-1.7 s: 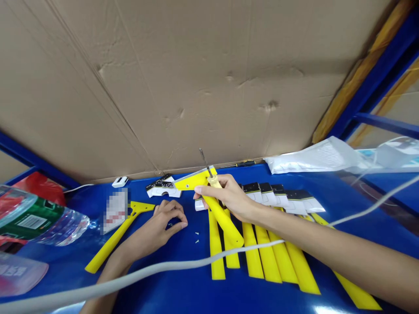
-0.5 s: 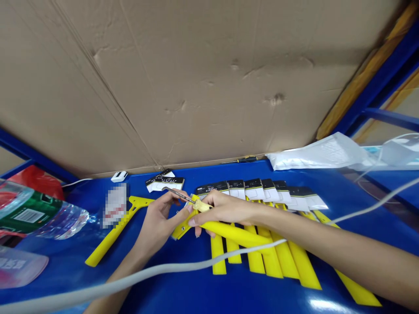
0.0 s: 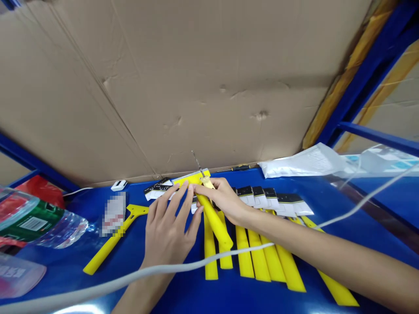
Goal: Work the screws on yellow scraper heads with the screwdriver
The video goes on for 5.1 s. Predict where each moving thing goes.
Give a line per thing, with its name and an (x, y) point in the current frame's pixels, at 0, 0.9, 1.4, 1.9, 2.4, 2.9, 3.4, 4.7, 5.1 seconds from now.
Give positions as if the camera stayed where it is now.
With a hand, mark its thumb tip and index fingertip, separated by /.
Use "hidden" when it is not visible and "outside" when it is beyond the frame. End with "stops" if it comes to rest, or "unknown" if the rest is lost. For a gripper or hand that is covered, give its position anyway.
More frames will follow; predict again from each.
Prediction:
yellow scraper: (208, 208) (201, 191) (191, 182) (180, 217) (180, 224) (177, 222) (146, 199) (162, 202) (164, 216)
yellow and black screwdriver: (205, 179) (211, 169) (207, 173) (215, 157) (198, 168) (196, 164) (198, 192) (205, 214) (205, 187)
left hand: (197, 210)/(199, 188) (207, 186)/(208, 162) (198, 188)/(197, 171) (187, 201)/(184, 183) (186, 212)/(187, 184) (184, 211)/(183, 182) (145, 186)/(142, 167) (166, 187)/(162, 176) (173, 195)/(169, 189)
right hand: (189, 186)/(193, 195) (203, 178)/(207, 184) (206, 190)/(207, 191) (217, 174)/(223, 169) (202, 182)/(211, 177) (192, 182)/(206, 175) (189, 212)/(208, 199) (208, 218)/(208, 214) (208, 191)/(205, 189)

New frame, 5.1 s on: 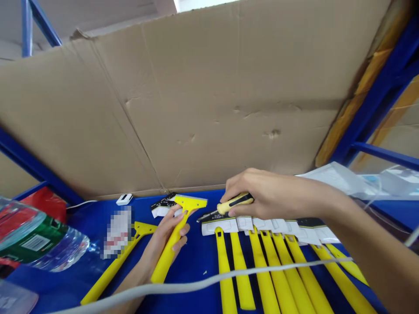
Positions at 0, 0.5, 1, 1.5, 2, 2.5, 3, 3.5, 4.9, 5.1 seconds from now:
yellow and black screwdriver: (224, 208) (223, 195) (221, 195) (220, 193) (218, 190) (219, 190) (219, 196) (209, 192) (203, 192) (203, 192)
right hand: (228, 214)/(223, 210) (226, 198)/(223, 199) (225, 199)/(221, 199) (223, 197)/(218, 197) (224, 193)/(215, 194) (226, 191)/(216, 193) (225, 201)/(222, 202) (208, 193)/(198, 180) (204, 197)/(202, 192) (203, 198)/(201, 190)

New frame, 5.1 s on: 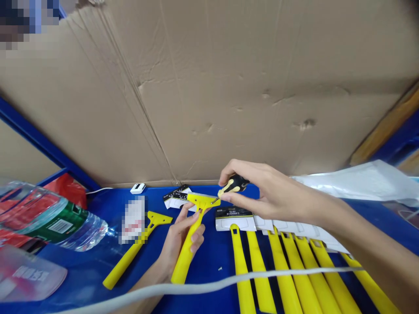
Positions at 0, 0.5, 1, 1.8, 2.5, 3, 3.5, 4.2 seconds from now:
right hand: (226, 196)/(223, 187) (227, 196)/(218, 186) (225, 196)/(223, 188) (224, 195)/(219, 179) (224, 198)/(221, 181) (224, 197)/(221, 183) (223, 198)/(216, 179) (223, 201)/(221, 183)

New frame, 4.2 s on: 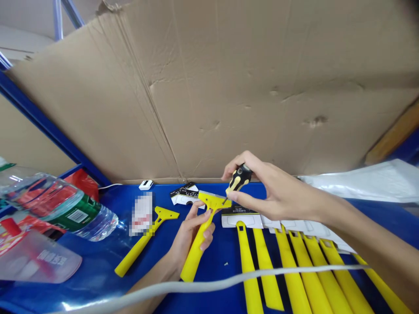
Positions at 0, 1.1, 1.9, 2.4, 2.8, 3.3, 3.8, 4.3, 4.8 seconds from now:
yellow scraper: (200, 234) (190, 222) (190, 222) (198, 229) (203, 236) stops
yellow and black screwdriver: (234, 184) (235, 178) (228, 227) (241, 192) (239, 180) (238, 179) (237, 180) (236, 181) (235, 182)
left hand: (211, 210)/(205, 202) (197, 199)/(192, 191) (199, 199)/(193, 192) (211, 205)/(205, 199) (217, 214)/(216, 208) (217, 214)/(217, 208) (214, 212)/(215, 206) (216, 214)/(216, 208) (218, 215)/(216, 208)
right hand: (231, 194)/(229, 178) (234, 182)/(235, 167) (225, 229)/(221, 221) (237, 196)/(236, 183) (238, 182)/(239, 169) (237, 182)/(238, 170) (236, 183)/(236, 171) (235, 184)/(236, 170) (233, 186)/(234, 173)

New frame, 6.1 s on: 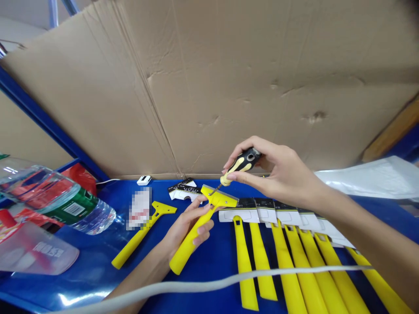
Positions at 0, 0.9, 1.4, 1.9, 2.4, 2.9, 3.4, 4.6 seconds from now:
yellow and black screwdriver: (232, 174) (234, 170) (230, 178) (226, 182) (226, 180) (224, 183) (227, 180) (229, 181)
right hand: (230, 177)/(232, 165) (230, 170)/(236, 158) (228, 186)/(226, 175) (228, 190)/(217, 174) (224, 188)/(220, 172) (224, 190)/(216, 176) (227, 185)/(221, 176) (227, 188)/(220, 171)

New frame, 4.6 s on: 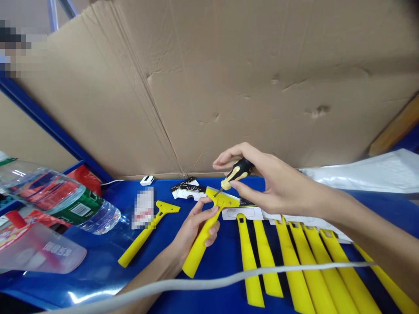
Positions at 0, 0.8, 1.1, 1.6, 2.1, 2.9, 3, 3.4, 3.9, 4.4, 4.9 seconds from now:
yellow scraper: (204, 229) (205, 230) (203, 228) (204, 230) (205, 232) (207, 235) (207, 233) (206, 232) (194, 214) (194, 217) (200, 217)
yellow and black screwdriver: (231, 178) (232, 176) (230, 178) (230, 177) (231, 176) (231, 179) (230, 180) (229, 185) (268, 143) (243, 170) (249, 172)
left hand: (220, 205)/(210, 202) (220, 205)/(210, 202) (218, 203)/(208, 199) (221, 207)/(211, 202) (222, 207)/(213, 202) (222, 210)/(214, 206) (222, 210)/(214, 206) (219, 211)/(210, 204) (201, 199)/(192, 188) (201, 206)/(188, 183) (208, 205)/(200, 189)
right hand: (229, 185)/(222, 168) (227, 185)/(223, 166) (227, 185)/(224, 169) (228, 184)/(226, 167) (229, 185)/(223, 170) (227, 188)/(226, 172) (227, 190)/(222, 174) (221, 201)/(225, 183) (256, 133)/(265, 117) (227, 182)/(224, 176) (233, 189)/(226, 180)

